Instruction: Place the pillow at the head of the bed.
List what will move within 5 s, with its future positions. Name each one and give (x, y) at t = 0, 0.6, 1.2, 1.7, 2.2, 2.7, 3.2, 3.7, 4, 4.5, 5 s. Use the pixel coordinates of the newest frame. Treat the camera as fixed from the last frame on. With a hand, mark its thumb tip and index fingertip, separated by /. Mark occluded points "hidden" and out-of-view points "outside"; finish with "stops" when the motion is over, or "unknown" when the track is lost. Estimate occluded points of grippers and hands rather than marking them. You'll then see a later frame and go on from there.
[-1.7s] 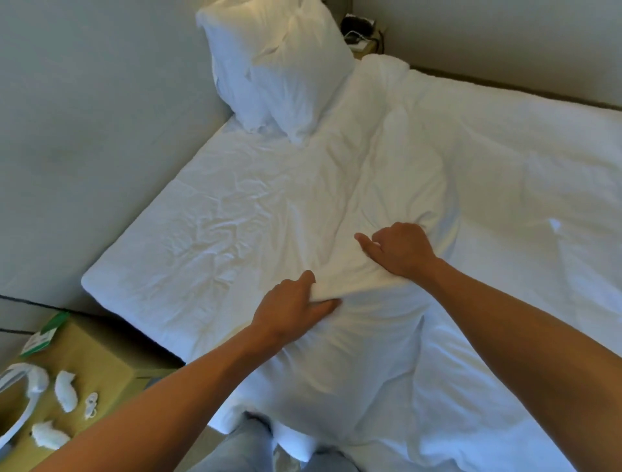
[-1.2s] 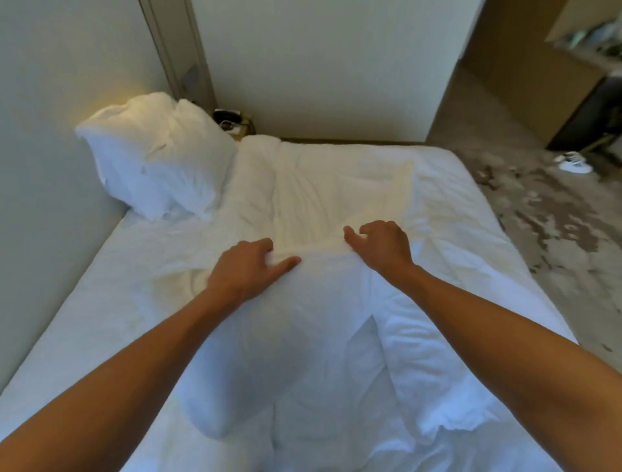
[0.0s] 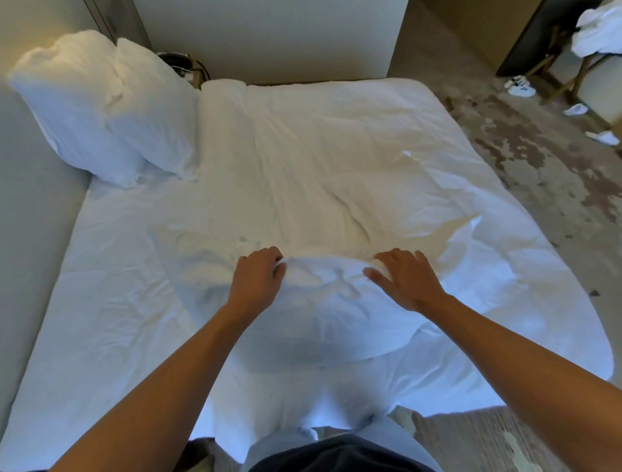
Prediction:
large white pillow: (316, 297) (344, 285) (336, 276) (308, 281) (316, 286) (353, 287) (361, 274) (190, 268) (48, 299) (40, 319) (61, 310)
left hand: (279, 263)/(275, 268) (292, 251)/(278, 258) (275, 226)/(274, 233) (265, 215)/(260, 225) (269, 227)/(259, 241) (272, 229)/(268, 245) (244, 210)/(245, 221) outside/(6, 264) outside outside outside
right hand: (368, 270)/(380, 260) (393, 245)/(416, 250) (419, 221)/(422, 228) (403, 219)/(410, 223) (403, 233)/(409, 244) (415, 224)/(414, 232) (410, 191)/(409, 204) (234, 123)/(230, 139) (108, 161)/(115, 176) (112, 220)/(117, 229) (127, 211)/(132, 217)

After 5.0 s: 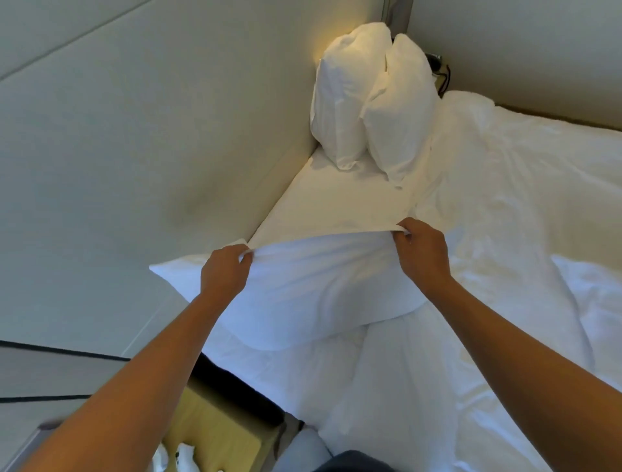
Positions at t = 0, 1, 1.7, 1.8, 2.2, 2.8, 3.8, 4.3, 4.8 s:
large white pillow: (311, 284) (317, 259) (270, 215) (268, 214) (280, 194) (280, 187) (245, 165) (249, 170) (246, 175)
left hand: (248, 251)/(249, 256) (245, 226)/(246, 238) (191, 181)/(196, 197) (200, 186)/(206, 202) (217, 155)/(222, 171) (223, 160)/(226, 172) (191, 140)/(194, 152) (224, 168)/(200, 151) (235, 212)/(223, 192)
right hand: (399, 226)/(395, 232) (389, 190)/(385, 190) (335, 115)/(335, 125) (334, 118)/(334, 127) (331, 88)/(331, 97) (316, 101)/(316, 108) (273, 75)/(278, 84) (271, 165)/(270, 142) (257, 199)/(260, 177)

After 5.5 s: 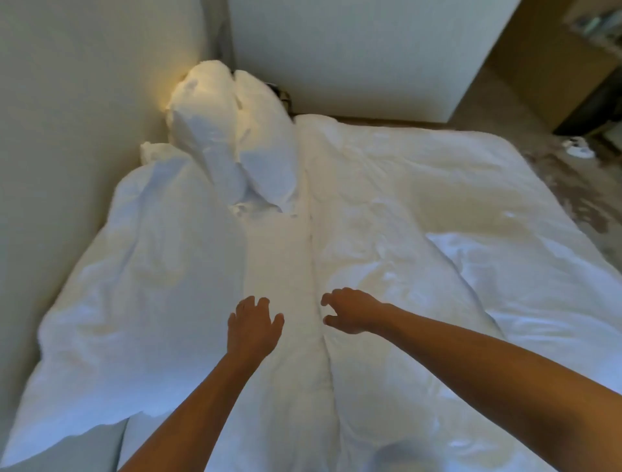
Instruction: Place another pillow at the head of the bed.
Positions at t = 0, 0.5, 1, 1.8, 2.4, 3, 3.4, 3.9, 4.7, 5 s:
smaller white pillow: (535, 287) (535, 287) (535, 287) (543, 308) (549, 307) (592, 332) (604, 377) (600, 374) (615, 373) (611, 374)
left hand: (280, 313)/(266, 301) (492, 354)/(470, 343) (619, 352)/(593, 345) (594, 332)/(584, 311) (586, 333)/(573, 313) (621, 339)/(616, 305) (621, 368)/(621, 343) (616, 352)/(619, 328) (598, 320)/(597, 319) (590, 319)/(586, 314)
right hand: (326, 318)/(324, 301) (536, 371)/(528, 357) outside (608, 312)/(607, 320) (603, 315)/(603, 325) outside outside outside outside outside

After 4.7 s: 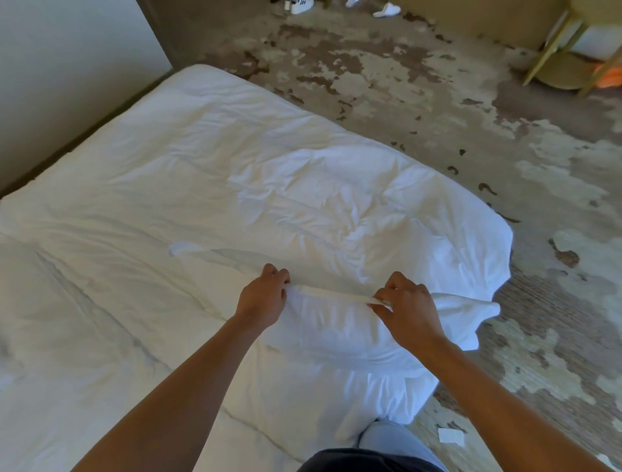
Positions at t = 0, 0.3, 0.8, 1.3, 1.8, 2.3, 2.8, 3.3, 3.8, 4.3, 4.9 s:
smaller white pillow: (335, 309) (329, 319) (324, 324) (324, 324) (281, 295) outside outside outside outside outside outside
left hand: (280, 289)/(283, 283) (275, 292)/(276, 283) (272, 291)/(276, 284) (260, 284)/(263, 292) (153, 296)/(160, 313) outside outside outside outside outside outside
right hand: (371, 306)/(379, 305) (377, 305)/(382, 309) (371, 313)/(382, 314) (376, 297)/(377, 299) (320, 216)/(319, 225) (114, 373)/(121, 377) outside outside outside outside outside

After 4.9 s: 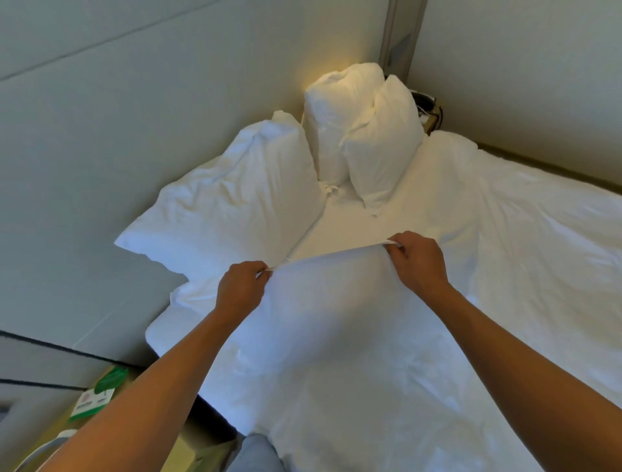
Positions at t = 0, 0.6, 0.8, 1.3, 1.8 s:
smaller white pillow: (330, 302) (300, 257) (301, 254) (286, 243) (277, 236)
left hand: (267, 270)/(266, 283) (260, 245)/(263, 257) (263, 235)/(266, 244) (252, 226)/(255, 233) (241, 217)/(243, 224)
right hand: (392, 243)/(390, 246) (343, 179)/(347, 183) (330, 171)/(336, 178) (312, 174)/(318, 179) (302, 168)/(306, 175)

